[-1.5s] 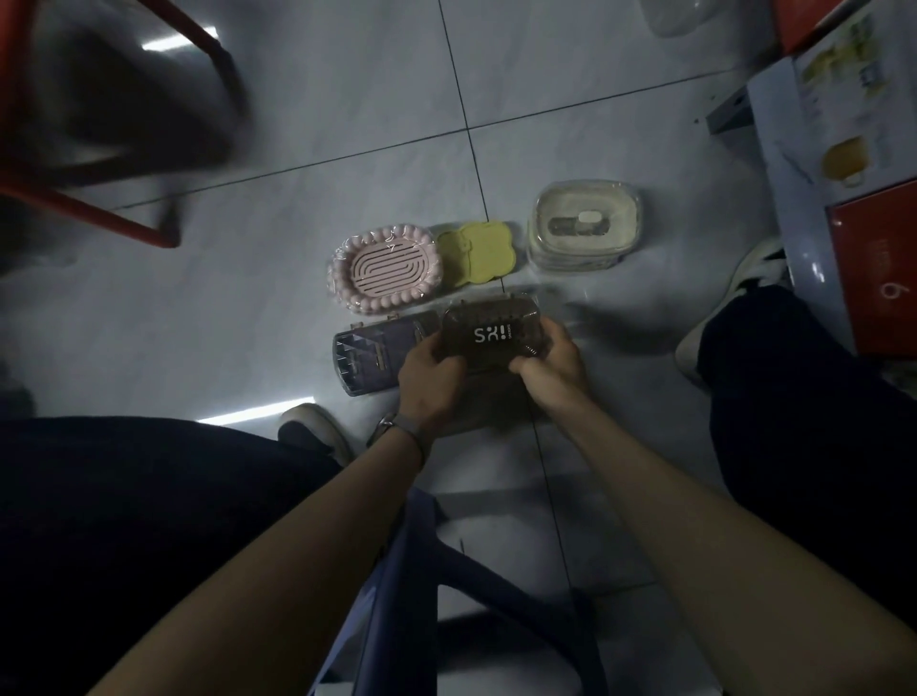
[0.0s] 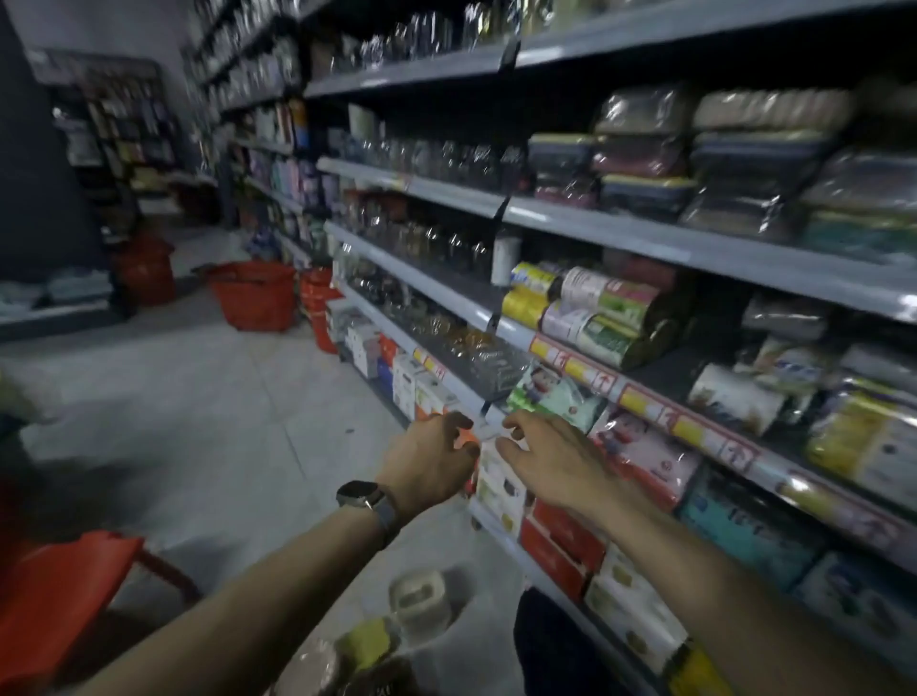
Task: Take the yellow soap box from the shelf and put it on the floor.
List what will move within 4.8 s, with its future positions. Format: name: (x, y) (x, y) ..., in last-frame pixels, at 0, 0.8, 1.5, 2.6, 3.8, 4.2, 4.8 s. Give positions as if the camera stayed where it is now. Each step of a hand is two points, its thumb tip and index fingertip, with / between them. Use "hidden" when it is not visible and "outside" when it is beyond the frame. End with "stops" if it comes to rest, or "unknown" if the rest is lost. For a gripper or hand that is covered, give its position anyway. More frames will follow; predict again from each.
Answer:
pink scalloped soap dish: hidden outside outside outside (477, 420) (356, 539) (291, 611)
left hand: (474, 440)/(474, 422) (897, 230)/(878, 205) outside outside (412, 419)/(427, 417) (310, 556)/(320, 547) (244, 639)/(257, 624)
right hand: (498, 436)/(503, 421) outside outside outside (525, 394)/(518, 391) (406, 513)/(403, 500) (334, 582)/(333, 574)

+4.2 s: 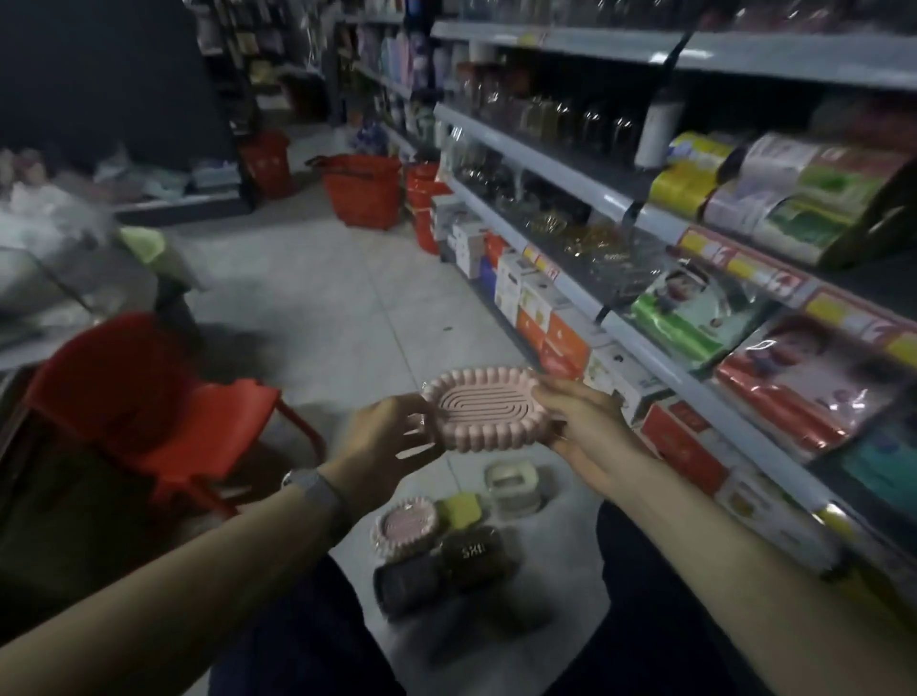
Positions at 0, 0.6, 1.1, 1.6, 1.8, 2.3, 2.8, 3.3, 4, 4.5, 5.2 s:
pink scalloped soap dish: (484, 408) (408, 468) (402, 482) (401, 498) (401, 504) (395, 506) (395, 508) (406, 508) stops
left hand: (437, 416)/(444, 411) (368, 481)/(378, 472) (367, 493)/(375, 488) (374, 509)/(386, 504) (375, 515)/(387, 508) (371, 515)/(381, 509) (371, 500)/(377, 513) (406, 467)/(413, 470) (507, 341)/(514, 331) (793, 143)/(759, 168) outside
right hand: (532, 394)/(528, 382) (445, 451)/(443, 445) (423, 466)/(415, 463) (415, 483)/(414, 483) (414, 490)/(416, 489) (411, 495)/(415, 493) (412, 493)/(415, 495) (433, 469)/(431, 474) (539, 335)/(540, 334) (834, 151)/(818, 154) outside

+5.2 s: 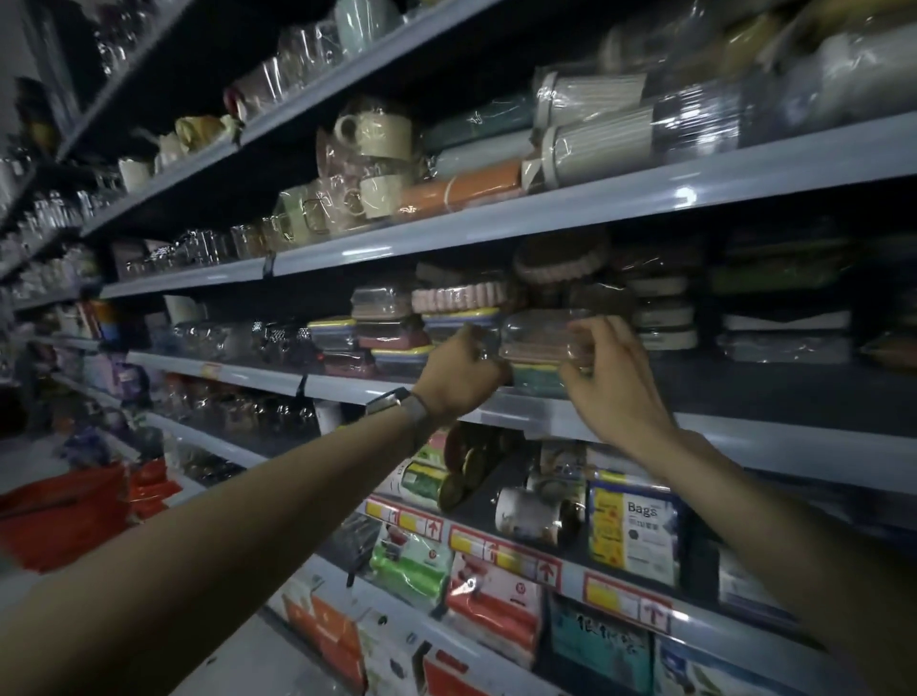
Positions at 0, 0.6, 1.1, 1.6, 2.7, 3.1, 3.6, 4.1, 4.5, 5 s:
transparent brownish soap box: (543, 337) (554, 335) (561, 325) (539, 344) outside outside outside outside outside outside
left hand: (504, 364)/(497, 344) (516, 364)/(520, 357) (530, 347)/(531, 331) (493, 340)/(494, 358) outside outside outside outside outside outside
right hand: (566, 366)/(571, 331) (570, 360)/(583, 339) (586, 333)/(591, 324) (575, 328)/(582, 317) (255, 680)/(272, 656) outside outside outside outside outside

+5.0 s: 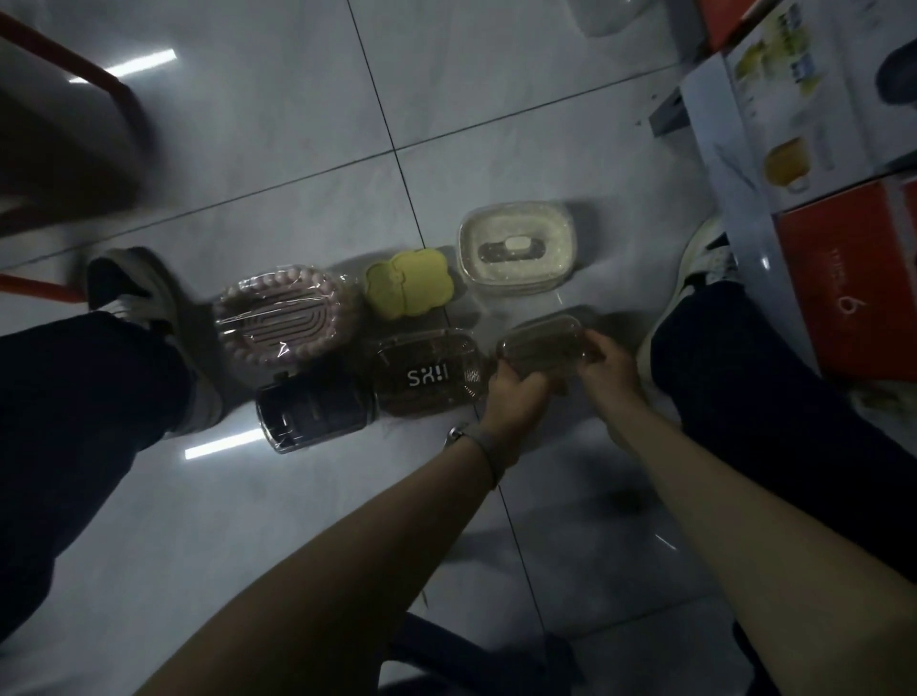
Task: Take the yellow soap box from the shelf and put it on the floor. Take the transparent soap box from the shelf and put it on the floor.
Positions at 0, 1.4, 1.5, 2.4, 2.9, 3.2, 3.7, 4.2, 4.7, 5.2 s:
left hand: (561, 385)/(551, 350) (546, 400)/(528, 368) (559, 399)/(542, 361) unknown
right hand: (583, 359)/(565, 332) (664, 336)/(640, 329) (703, 339)/(663, 327) unknown

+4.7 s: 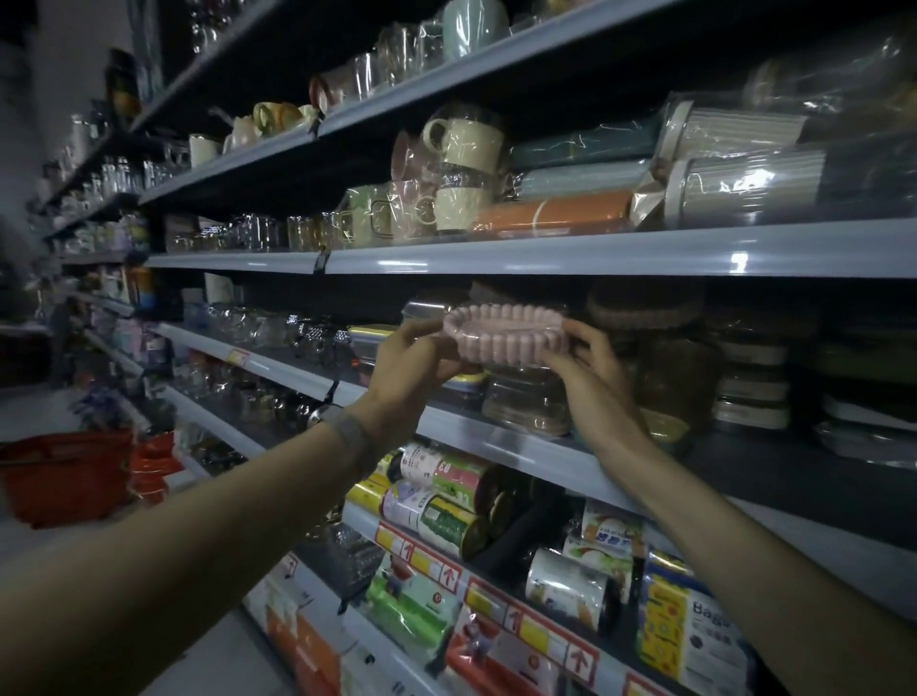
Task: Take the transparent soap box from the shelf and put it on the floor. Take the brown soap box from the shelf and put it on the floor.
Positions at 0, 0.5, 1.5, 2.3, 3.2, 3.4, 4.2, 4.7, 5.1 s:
pink scalloped soap dish: (504, 334) (392, 412) outside outside outside outside outside outside outside
left hand: (450, 355)/(451, 335) (339, 437)/(349, 436) outside outside outside outside outside outside outside
right hand: (544, 343)/(558, 316) (445, 406)/(453, 392) outside outside outside outside outside outside outside

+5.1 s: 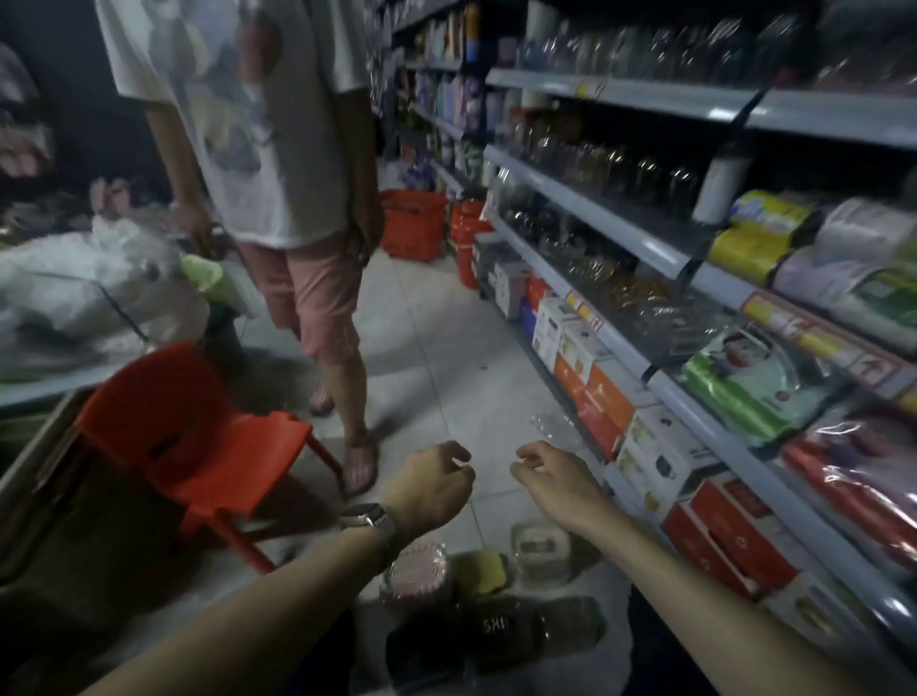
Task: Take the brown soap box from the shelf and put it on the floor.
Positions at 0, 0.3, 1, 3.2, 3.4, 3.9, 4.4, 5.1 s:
yellow-lidded soap box with teal base: hidden hidden outside outside outside (702, 408) (546, 504) (485, 516)
left hand: (465, 467)/(469, 454) (553, 386)/(558, 383) outside outside outside (652, 424)/(659, 421) (519, 528)/(525, 524) (475, 512)/(469, 524)
right hand: (511, 462)/(515, 450) (615, 397)/(612, 386) outside outside outside (727, 448)/(747, 394) (567, 516)/(579, 480) (500, 530)/(508, 501)

